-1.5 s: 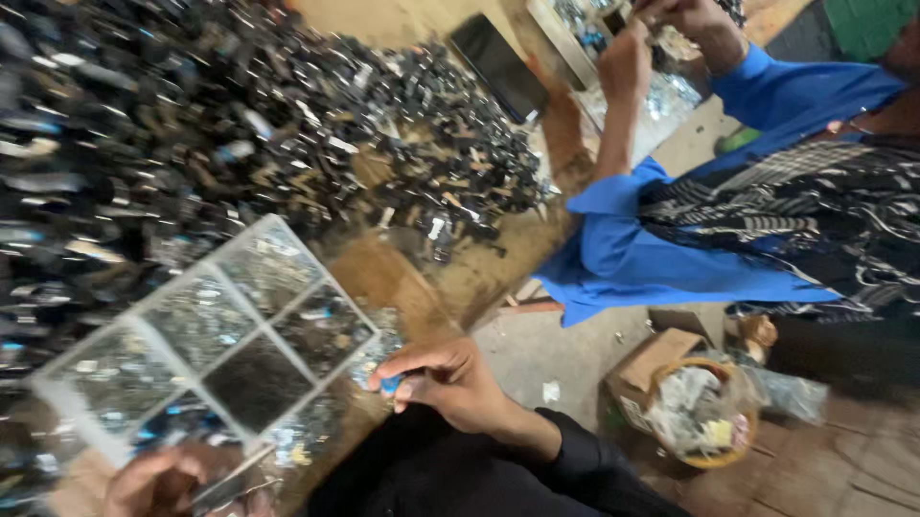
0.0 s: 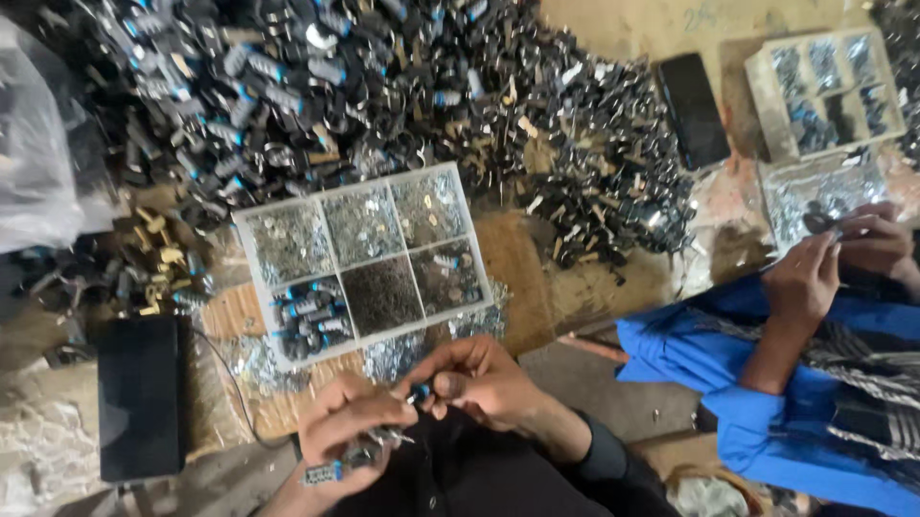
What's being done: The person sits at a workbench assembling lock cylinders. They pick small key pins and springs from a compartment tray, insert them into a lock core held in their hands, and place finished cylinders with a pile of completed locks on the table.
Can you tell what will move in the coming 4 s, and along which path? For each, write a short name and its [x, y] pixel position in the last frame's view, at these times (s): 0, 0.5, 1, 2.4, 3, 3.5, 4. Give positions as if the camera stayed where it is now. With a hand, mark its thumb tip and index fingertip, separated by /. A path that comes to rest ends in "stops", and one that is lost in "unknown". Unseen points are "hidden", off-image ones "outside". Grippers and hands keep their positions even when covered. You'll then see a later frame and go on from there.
grey lock core with blue ring: [421, 391] [415, 392] [416, 390] [371, 470] [403, 410] [404, 402] [389, 412]
bunch of black-headed keys on a ring: [359, 452] [325, 438] [340, 430] outside [382, 422] [389, 404] hidden
left hand: [396, 419]/[403, 404] [385, 403]/[372, 394] [399, 406]/[386, 392] [316, 505]/[326, 481] [372, 436]/[369, 414] [378, 396]/[372, 403] [370, 396]/[367, 412]
right hand: [437, 380]/[418, 378] [416, 410]/[414, 376] [419, 390]/[423, 374] [381, 465]/[379, 461] [413, 408]/[410, 394] [407, 403]/[409, 382] [420, 421]/[394, 397]

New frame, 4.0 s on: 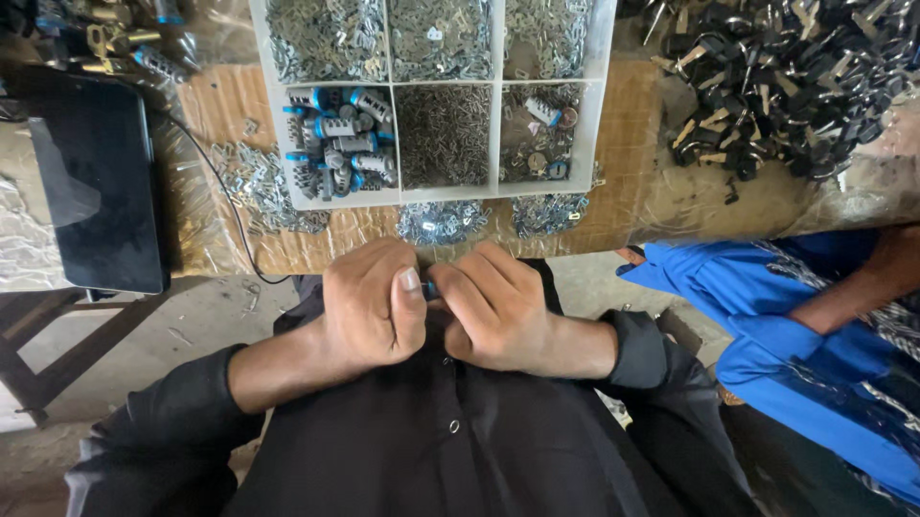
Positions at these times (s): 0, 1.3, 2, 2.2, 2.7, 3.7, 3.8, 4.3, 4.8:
grey lock core with blue ring: [431, 290] hidden hidden hidden hidden [534, 270] [523, 281] hidden hidden
bunch of black-headed keys on a ring: hidden hidden hidden hidden hidden [496, 278] [489, 276] [425, 376] [413, 354]
left hand: [413, 268]/[402, 282] [584, 304]/[633, 287] [773, 240]/[774, 224] [800, 257]/[784, 248] [780, 250]/[772, 239] [502, 308]/[471, 273] [485, 302]/[451, 281] [473, 375]/[493, 310] [440, 287]/[505, 279]
right hand: [464, 306]/[443, 276] [598, 301]/[553, 302] outside outside outside [538, 272]/[558, 252] [521, 285]/[545, 262] [444, 358]/[420, 333] [434, 355]/[440, 327]

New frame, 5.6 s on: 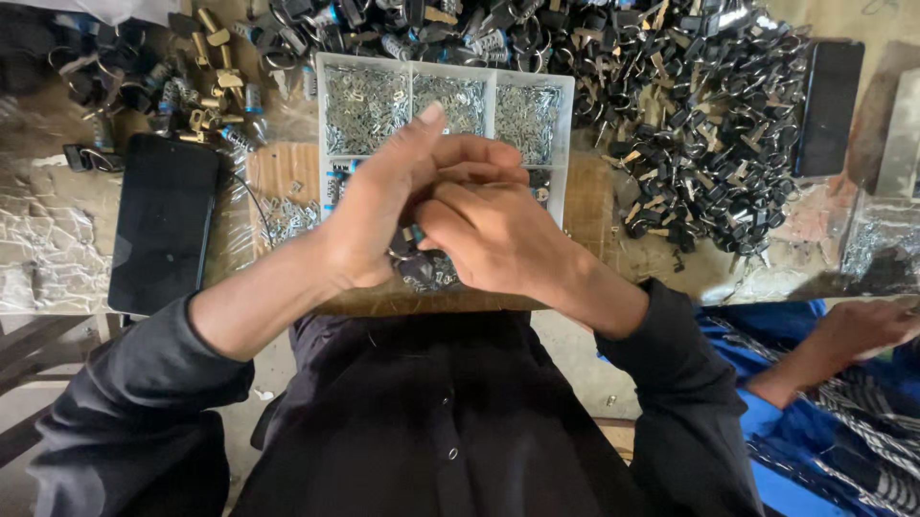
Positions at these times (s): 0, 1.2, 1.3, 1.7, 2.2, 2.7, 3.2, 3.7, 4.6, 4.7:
grey lock core with blue ring: hidden [495, 258] [493, 257] [500, 249] [496, 246] [483, 231] [476, 223] hidden hidden hidden
bunch of black-headed keys on a ring: [410, 250] [464, 263] [462, 261] [439, 247] [437, 241] [450, 243] [426, 234] hidden hidden hidden
left hand: [427, 109]/[510, 167] [447, 272]/[457, 254] [449, 267]/[456, 256] [454, 266]/[463, 233] [456, 257]/[461, 222] [452, 252]/[470, 231] [440, 254]/[440, 205] [379, 234]/[418, 205] [657, 261]/[656, 250] [641, 268]/[647, 256]
right hand: [427, 238]/[431, 225] [480, 259]/[493, 247] [480, 263]/[492, 249] [479, 270]/[494, 229] [498, 243]/[504, 220] [503, 227]/[499, 211] [495, 231]/[488, 210] [488, 238]/[471, 229] [732, 260]/[729, 255] [737, 260]/[736, 255]

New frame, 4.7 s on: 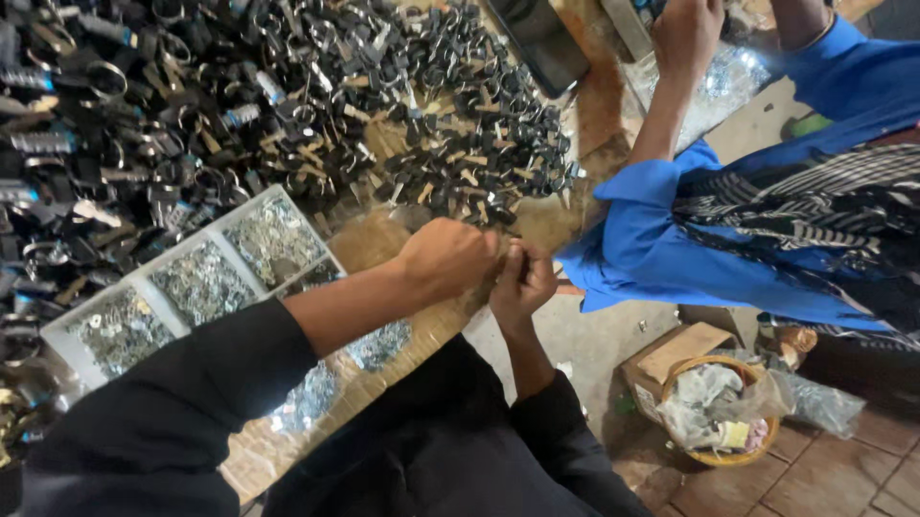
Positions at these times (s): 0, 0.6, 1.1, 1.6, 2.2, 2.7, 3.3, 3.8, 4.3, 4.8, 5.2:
left hand: [480, 262]/[478, 249] [504, 266]/[490, 253] [501, 272]/[505, 248] [542, 270]/[528, 262] [535, 271]/[520, 268] [514, 272]/[511, 259] [499, 280]/[507, 260] [524, 259]/[517, 250] [572, 284]/[563, 263] [542, 295]/[565, 253] [515, 263]/[509, 251]
right hand: [519, 218]/[518, 213] [571, 224]/[560, 225] [572, 228]/[560, 227] [541, 234]/[548, 230] [560, 230]/[549, 228] [589, 229]/[575, 226] [597, 231]/[581, 231] [596, 235]/[576, 236] [571, 239]/[557, 235] [583, 226]/[563, 227] [594, 231]/[576, 230]

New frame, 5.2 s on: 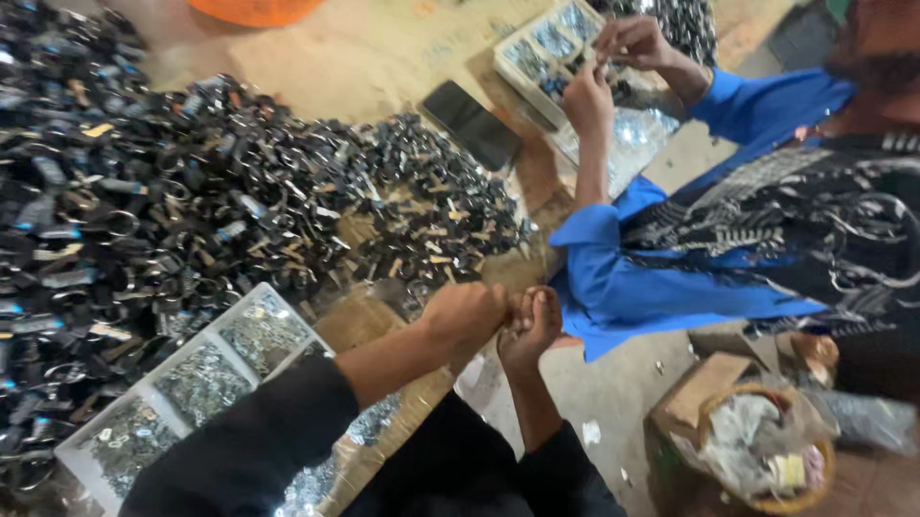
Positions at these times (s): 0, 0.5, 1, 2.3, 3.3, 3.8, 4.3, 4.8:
left hand: [495, 320]/[488, 310] [157, 381]/[155, 358] [102, 443]/[89, 411] [263, 445]/[257, 445] [248, 442]/[238, 429] [262, 439]/[247, 434] [238, 441]/[221, 427] [243, 434]/[223, 425]
right hand: [552, 275]/[536, 277] [530, 270]/[519, 276] [528, 272]/[519, 279] [314, 384]/[272, 376] [285, 432]/[267, 393] [288, 430]/[269, 413] [285, 435]/[273, 402] [291, 427]/[271, 409]

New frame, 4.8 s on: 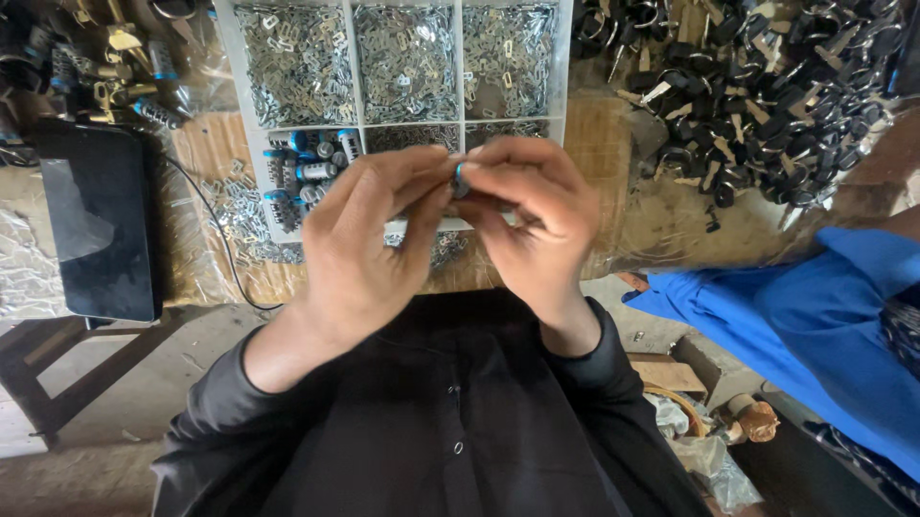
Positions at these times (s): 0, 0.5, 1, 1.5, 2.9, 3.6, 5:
grey lock core with blue ring: [461, 180] [480, 167] [483, 173] [472, 184] [470, 173] [471, 168] [473, 183]
left hand: [438, 176]/[436, 152] [428, 175]/[419, 169] [431, 173]/[432, 165] [448, 178]/[423, 176] [443, 184]/[426, 165] [438, 185]/[425, 153] [429, 176]/[413, 157]
right hand: [462, 196]/[475, 169] [467, 196]/[494, 151] [465, 201]/[494, 161] [459, 203]/[483, 175] [459, 190]/[480, 166] [461, 194]/[487, 155] [461, 202]/[476, 168]

